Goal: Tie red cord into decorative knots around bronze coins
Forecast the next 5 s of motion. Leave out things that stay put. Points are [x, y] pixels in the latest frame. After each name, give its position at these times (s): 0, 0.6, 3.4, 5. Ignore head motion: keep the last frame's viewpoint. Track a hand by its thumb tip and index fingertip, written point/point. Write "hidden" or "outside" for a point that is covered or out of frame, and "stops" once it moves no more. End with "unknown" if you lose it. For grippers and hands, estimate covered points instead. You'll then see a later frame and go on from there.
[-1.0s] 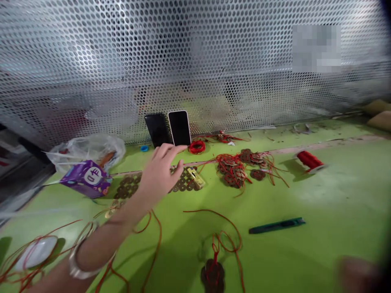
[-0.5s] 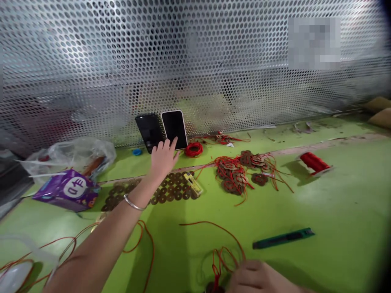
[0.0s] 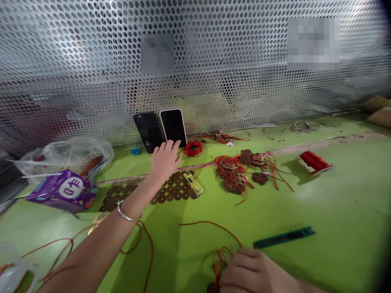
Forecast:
bronze coin flower charm with red cord: [212, 289] [212, 289] [191, 290] hidden
left hand: [180, 153]/[180, 142] [188, 234]/[195, 228] [199, 286]/[199, 292] unknown

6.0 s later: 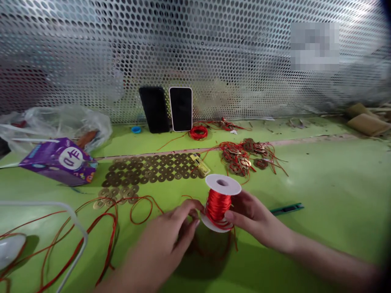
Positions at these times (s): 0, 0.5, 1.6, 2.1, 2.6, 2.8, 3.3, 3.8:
white spool of red cord: [219, 203] [248, 169] [268, 214] [248, 191] [246, 201] [240, 228] [238, 227] [245, 196]
left hand: [195, 221]/[202, 213] [191, 246]/[197, 255] [150, 183]/[148, 183] unknown
right hand: [225, 216]/[212, 189] [244, 177]/[242, 171] [283, 211]/[263, 194] [254, 193]/[252, 179] [252, 207]/[247, 190] [252, 241]/[241, 213] [245, 238]/[237, 212] [251, 197]/[250, 183]

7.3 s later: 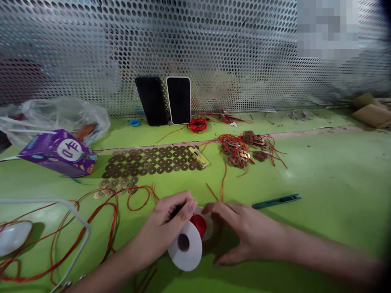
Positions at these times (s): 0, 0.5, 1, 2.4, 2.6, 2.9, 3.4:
white spool of red cord: [191, 238] [210, 200] [221, 247] [264, 173] [269, 163] [287, 158] [303, 185]
left hand: [198, 202]/[185, 223] [190, 194]/[187, 211] [193, 219]/[197, 219] [270, 173]/[278, 155] [272, 152]/[280, 144] [291, 144]/[282, 140] [310, 173]/[267, 159]
right hand: [215, 267]/[204, 219] [218, 215]/[216, 199] [247, 266]/[232, 241] [265, 179]/[258, 173] [275, 179]/[272, 173] [258, 230]/[265, 227] [280, 232]/[270, 236]

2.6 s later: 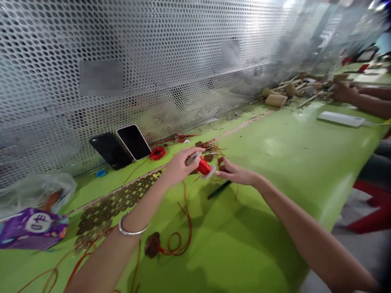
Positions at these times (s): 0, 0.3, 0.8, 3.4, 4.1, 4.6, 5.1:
white spool of red cord: [203, 166] [214, 158] [220, 173] [220, 173] [210, 207] [232, 195] [224, 226]
left hand: [200, 159]/[205, 151] [209, 149]/[207, 148] [209, 167]/[199, 165] unknown
right hand: [213, 175]/[216, 170] [211, 217]/[214, 212] [215, 211]/[205, 216] outside [213, 205]/[202, 202] [233, 193]/[231, 192] [207, 235]/[199, 232]

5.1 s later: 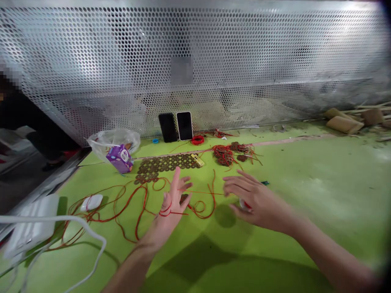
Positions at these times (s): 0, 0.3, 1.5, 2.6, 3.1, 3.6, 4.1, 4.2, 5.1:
white spool of red cord: [247, 204] [248, 198] [248, 198] [248, 198] [248, 198] [248, 198] [248, 198] [260, 195] [291, 212]
left hand: [166, 187]/[173, 169] [155, 183]/[169, 165] [176, 191]/[192, 180] [157, 183]/[171, 168] [148, 170]/[160, 156] [174, 151]/[196, 136] [140, 159]/[159, 138] [110, 165]/[115, 140] unknown
right hand: [231, 204]/[225, 199] [201, 204]/[194, 194] [174, 212]/[173, 217] [211, 193]/[209, 195] [212, 204]/[210, 207] [237, 198]/[232, 199] [251, 210]/[241, 205] [258, 208]/[249, 202] [294, 199]/[288, 192]

